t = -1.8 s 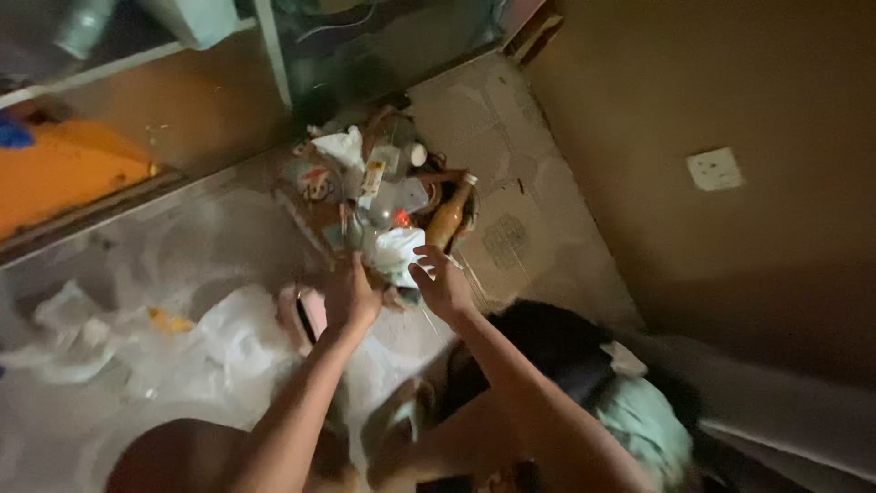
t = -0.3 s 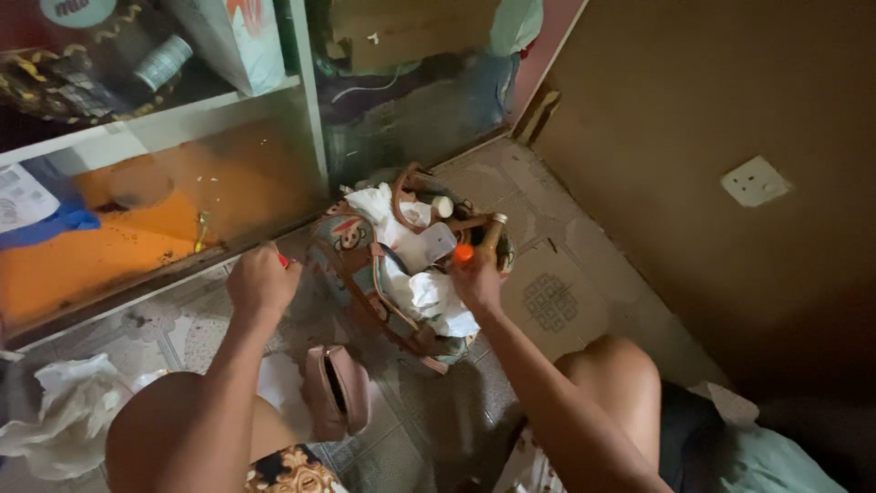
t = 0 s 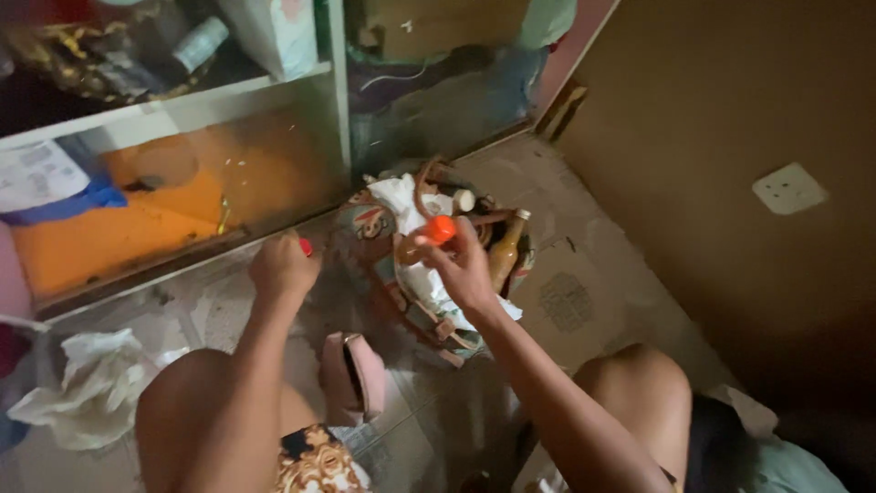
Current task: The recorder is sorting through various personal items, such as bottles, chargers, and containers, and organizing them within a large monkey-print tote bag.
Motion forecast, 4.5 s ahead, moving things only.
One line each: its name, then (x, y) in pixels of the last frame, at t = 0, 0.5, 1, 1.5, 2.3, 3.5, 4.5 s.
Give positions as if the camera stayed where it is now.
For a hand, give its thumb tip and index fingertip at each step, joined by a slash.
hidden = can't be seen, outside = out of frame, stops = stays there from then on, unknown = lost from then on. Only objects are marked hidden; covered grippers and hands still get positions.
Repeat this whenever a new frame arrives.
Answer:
small bottle with orange cap: (427, 238) (339, 297) (336, 309) (298, 338) stops
pink zip pouch: (352, 378) (352, 378) (352, 378) (278, 392) (251, 290) stops
white plastic bag with green print: (452, 299) (452, 299) (452, 299) (452, 299) (483, 311) (545, 310) (545, 310)
dark bottle with black cap: hidden hidden hidden hidden hidden (440, 300) (353, 363)
left hand: (313, 251)/(299, 250) (307, 246)/(290, 235) (295, 278)/(268, 250) (225, 275)/(205, 257) (249, 232)/(244, 220) (429, 325)/(410, 329) (379, 335)/(370, 333)
right hand: (421, 242)/(430, 230) (328, 311)/(332, 293) (337, 315)/(350, 292) (289, 388)/(293, 326) (424, 285)/(439, 260) (447, 317)/(459, 285) (352, 364)/(369, 330)

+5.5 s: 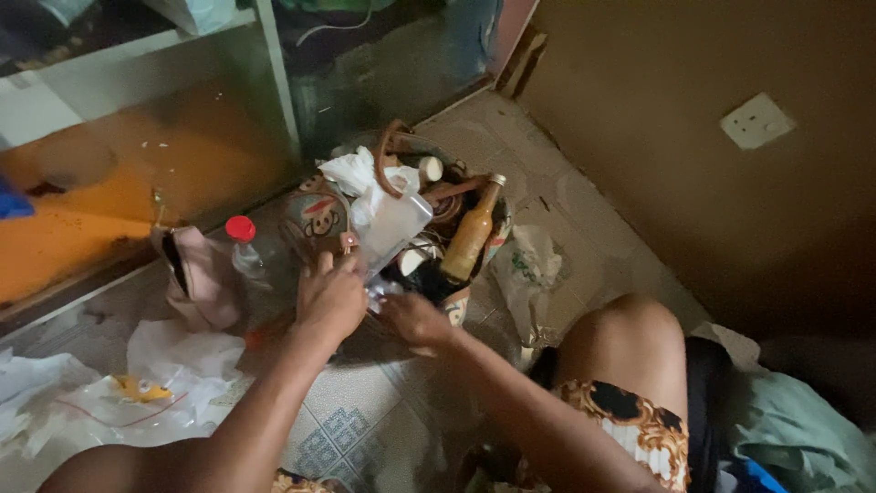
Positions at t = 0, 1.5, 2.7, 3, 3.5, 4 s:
small bottle with blue cap: (379, 293) (300, 295) (312, 288) hidden hidden hidden
clear rectangular plastic box: (396, 227) (396, 227) (357, 308) (350, 317) (371, 360) (371, 360)
left hand: (363, 289)/(358, 275) (306, 301)/(299, 290) (317, 219)/(322, 215) (365, 245)/(369, 236) (370, 285)/(358, 287) (341, 214)/(343, 213)
right hand: (379, 305)/(384, 296) (357, 265)/(366, 254) (353, 304)/(372, 260) (368, 338)/(367, 292) (406, 251)/(416, 260) (447, 225)/(455, 205)

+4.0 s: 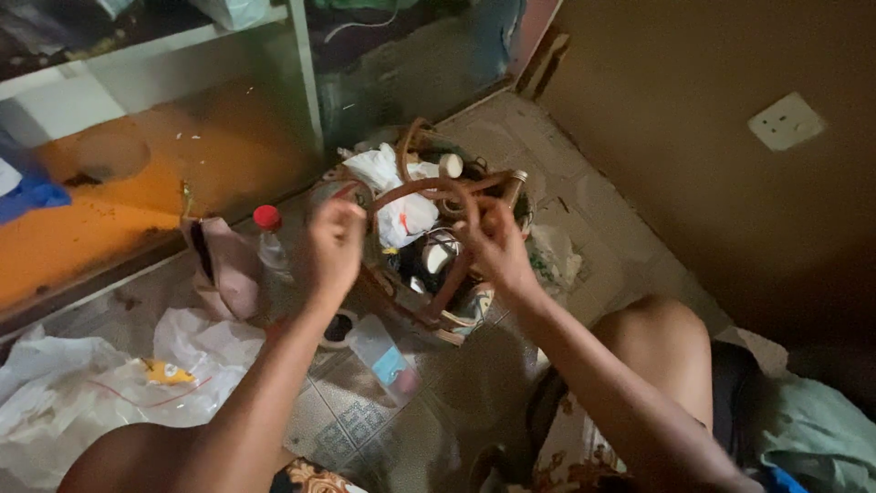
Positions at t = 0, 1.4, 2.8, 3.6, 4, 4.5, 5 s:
monkey-print tote bag: (424, 240) (447, 236) (467, 219) (468, 213) (465, 205) (464, 215) (457, 220)
crumpled white plastic bag: (394, 196) (394, 196) (435, 223) (309, 186) (284, 194) stops
left hand: (358, 215)/(361, 214) (405, 251)/(406, 216) (389, 234)/(389, 220) (336, 210)/(320, 208) (376, 227)/(369, 225) (369, 232)/(359, 221) (407, 241)/(370, 203)
right hand: (463, 226)/(471, 207) (478, 275)/(477, 240) (459, 205)/(458, 206) (399, 203)/(420, 171) (361, 188)/(362, 177) (436, 290)/(462, 269) (434, 287)/(454, 249)

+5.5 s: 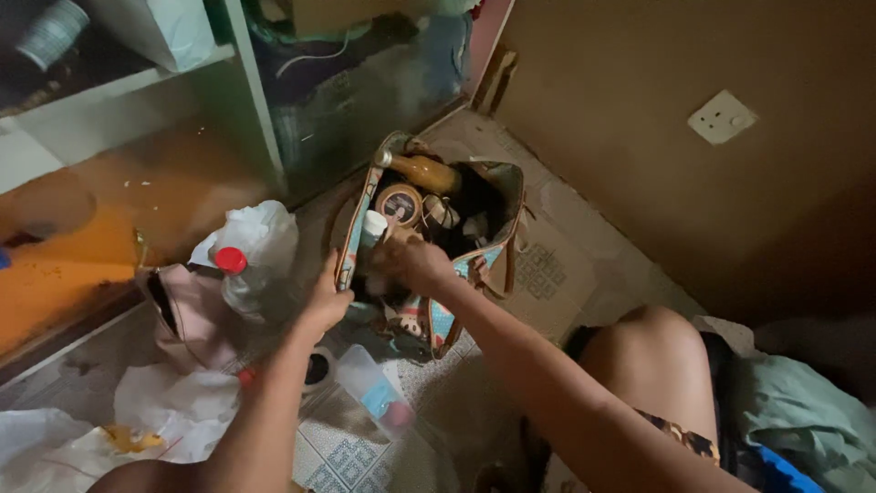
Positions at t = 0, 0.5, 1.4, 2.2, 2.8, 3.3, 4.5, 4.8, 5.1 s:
monkey-print tote bag: (433, 244) (432, 237) (438, 226) stops
brown paper envelope: (397, 249) (440, 241) (347, 268) (327, 271) (327, 263) (325, 204) (346, 228) (293, 207) (305, 231)
clear plastic wrapper: hidden (434, 254) (314, 295) (238, 366) outside outside hidden hidden hidden
left hand: (353, 292)/(338, 245) (366, 281)/(339, 240) (311, 277)/(308, 250) (238, 353)/(232, 340) (320, 275)/(290, 264) (278, 241)/(277, 216) (329, 297)/(303, 231) (310, 266)/(265, 233) (335, 274)/(321, 253)
right hand: (400, 280)/(389, 252) (468, 230)/(473, 210) (390, 251)/(391, 223) (330, 283)/(337, 250) (366, 268)/(360, 242) (402, 240)/(401, 213) (348, 237)/(341, 249) (364, 225)/(352, 228) (415, 283)/(419, 272)

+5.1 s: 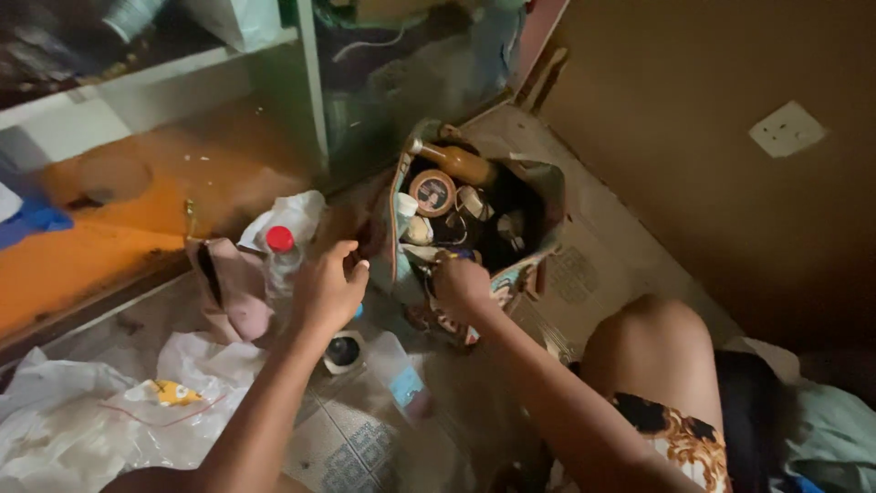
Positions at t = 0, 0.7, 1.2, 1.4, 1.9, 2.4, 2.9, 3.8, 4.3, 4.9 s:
yellow and blue tube: (441, 255) (441, 230) (441, 215) (442, 209) (354, 226) (358, 253) hidden hidden (365, 265) (365, 265)
white and black charging cables: (456, 223) (456, 223) (456, 223) (450, 228) (438, 238) (447, 232) (452, 212) (488, 93) (373, 158) (374, 173)
left hand: (365, 263)/(353, 242) (368, 291)/(377, 280) (374, 296)/(390, 272) (383, 283)/(386, 249) (350, 228)/(347, 214) (346, 256)/(342, 248) (439, 233)/(424, 179) (431, 182)/(440, 189) (316, 136)/(342, 121) (313, 154)/(322, 146)
right hand: (441, 278)/(445, 269) (436, 246)/(440, 240) (440, 245)/(442, 243) (467, 203)/(464, 204) (422, 241)/(425, 232) (422, 259)/(419, 253) (496, 215)/(475, 203) (660, 139)/(670, 96) (428, 253)/(428, 246) (473, 220)/(462, 225)

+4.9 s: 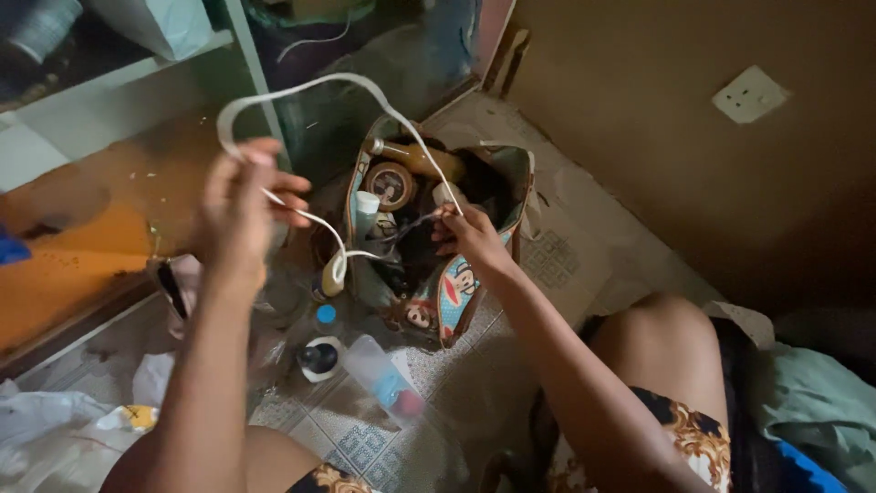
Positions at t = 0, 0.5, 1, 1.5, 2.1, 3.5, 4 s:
white and black charging cables: (335, 171) (369, 178) (362, 161) (356, 190) (259, 221) (69, 225) (127, 254)
crumpled black plastic bag: (408, 267) (416, 270) (404, 345) (435, 375) stops
left hand: (265, 157)/(277, 147) (416, 247)/(434, 239) (404, 223)/(396, 180) (396, 235)/(402, 201) (221, 183)/(253, 192) outside/(13, 192) (141, 212)/(131, 228)
right hand: (448, 211)/(438, 217) (447, 208)/(430, 210) (431, 174)/(414, 168) (442, 163)/(418, 159) (381, 212)/(360, 203) (257, 269)/(238, 241) (366, 241)/(361, 225)

